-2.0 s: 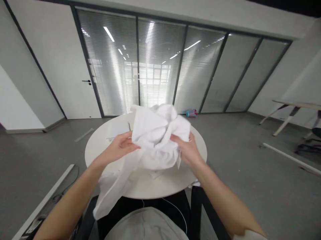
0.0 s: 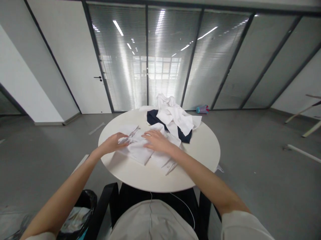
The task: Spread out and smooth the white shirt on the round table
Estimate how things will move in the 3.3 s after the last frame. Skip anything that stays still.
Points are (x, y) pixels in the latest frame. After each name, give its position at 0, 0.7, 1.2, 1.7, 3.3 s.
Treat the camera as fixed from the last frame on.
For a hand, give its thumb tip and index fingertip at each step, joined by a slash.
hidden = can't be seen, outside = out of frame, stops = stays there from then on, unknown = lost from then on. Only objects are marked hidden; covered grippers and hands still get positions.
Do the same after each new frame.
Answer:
white button-up shirt: (137, 145) (150, 144) (150, 148) (153, 148) (170, 149)
left hand: (129, 143)/(130, 139) (103, 127)/(100, 130) (149, 149)/(151, 145) (144, 175)/(144, 176) (145, 145)/(145, 143)
right hand: (145, 145)/(142, 138) (203, 148)/(200, 146) (164, 140)/(159, 141) (164, 108)/(163, 109) (228, 144)/(228, 138)

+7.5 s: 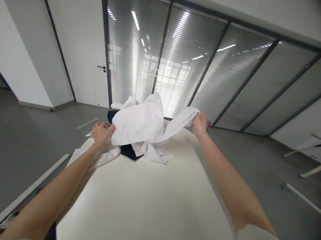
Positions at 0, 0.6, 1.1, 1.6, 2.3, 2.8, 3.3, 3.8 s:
white button-up shirt: (139, 123) (131, 130) (137, 128) (139, 128) (137, 132) stops
small white garment: (98, 155) (98, 155) (98, 149) (103, 143) (96, 147) stops
left hand: (113, 126)/(109, 126) (113, 128)/(112, 128) (92, 160)/(94, 158) (102, 149)/(104, 146) (157, 198)/(166, 183) (151, 216)/(164, 190) (151, 212)/(162, 189) (151, 213)/(162, 190)
right hand: (194, 110)/(191, 109) (136, 109)/(137, 99) (157, 150)/(162, 136) (158, 146)/(158, 140) (182, 183)/(179, 176) (168, 220)/(163, 188) stops

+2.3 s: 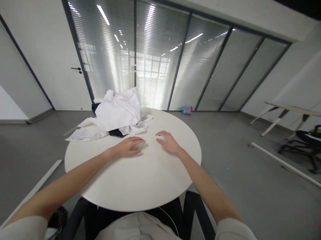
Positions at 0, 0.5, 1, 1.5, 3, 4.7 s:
white button-up shirt: (120, 113) (120, 113) (120, 113) (120, 113) (127, 107) (136, 181)
left hand: (141, 152)/(146, 143) (138, 163)/(145, 148) (138, 162)/(145, 149) (138, 163)/(145, 149) (162, 123)/(167, 125) (143, 135)/(140, 138)
right hand: (157, 139)/(155, 137) (149, 162)/(146, 148) stops

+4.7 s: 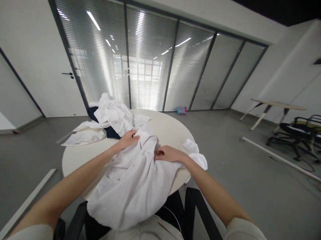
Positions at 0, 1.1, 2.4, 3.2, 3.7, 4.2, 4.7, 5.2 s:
white button-up shirt: (136, 179) (136, 177) (132, 175) (138, 165) (141, 172) (146, 167) (147, 168) (150, 162)
left hand: (140, 134)/(138, 137) (131, 144)/(140, 138) (110, 133)/(110, 134) (124, 128)/(127, 122) (136, 135)/(137, 132) (146, 139)/(144, 134) (145, 139)/(145, 134) (149, 138)/(146, 132)
right hand: (155, 158)/(161, 158) (168, 171)/(169, 173) (171, 137)/(173, 145) (167, 129)/(166, 129) (167, 138)/(168, 137) (171, 131)/(173, 132) (197, 155)/(196, 159) (204, 126)/(205, 125)

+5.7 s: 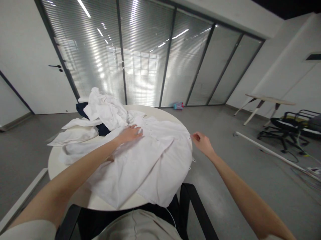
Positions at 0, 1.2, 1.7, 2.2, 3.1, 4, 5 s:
white button-up shirt: (143, 160) (157, 162) (150, 161) (150, 161) (150, 161) (150, 161) hidden
left hand: (142, 135)/(141, 130) (127, 142)/(128, 136) (128, 143)/(128, 136) (129, 143)/(127, 144) (109, 198)/(102, 214) (132, 137)/(130, 134) unknown
right hand: (187, 141)/(189, 142) (221, 207)/(223, 207) (179, 166)/(174, 158) (153, 131)/(154, 126) unknown

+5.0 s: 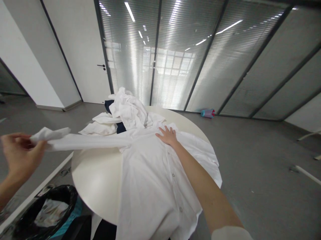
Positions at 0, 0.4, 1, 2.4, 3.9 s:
white button-up shirt: hidden hidden (152, 169) outside outside
crumpled white shirt: (129, 110) (129, 110) (129, 110) (156, 141) (150, 171)
right hand: (156, 134)/(160, 128) (155, 131)/(159, 126) (155, 131)/(159, 126) (177, 126)/(175, 128) (156, 149)/(146, 131)

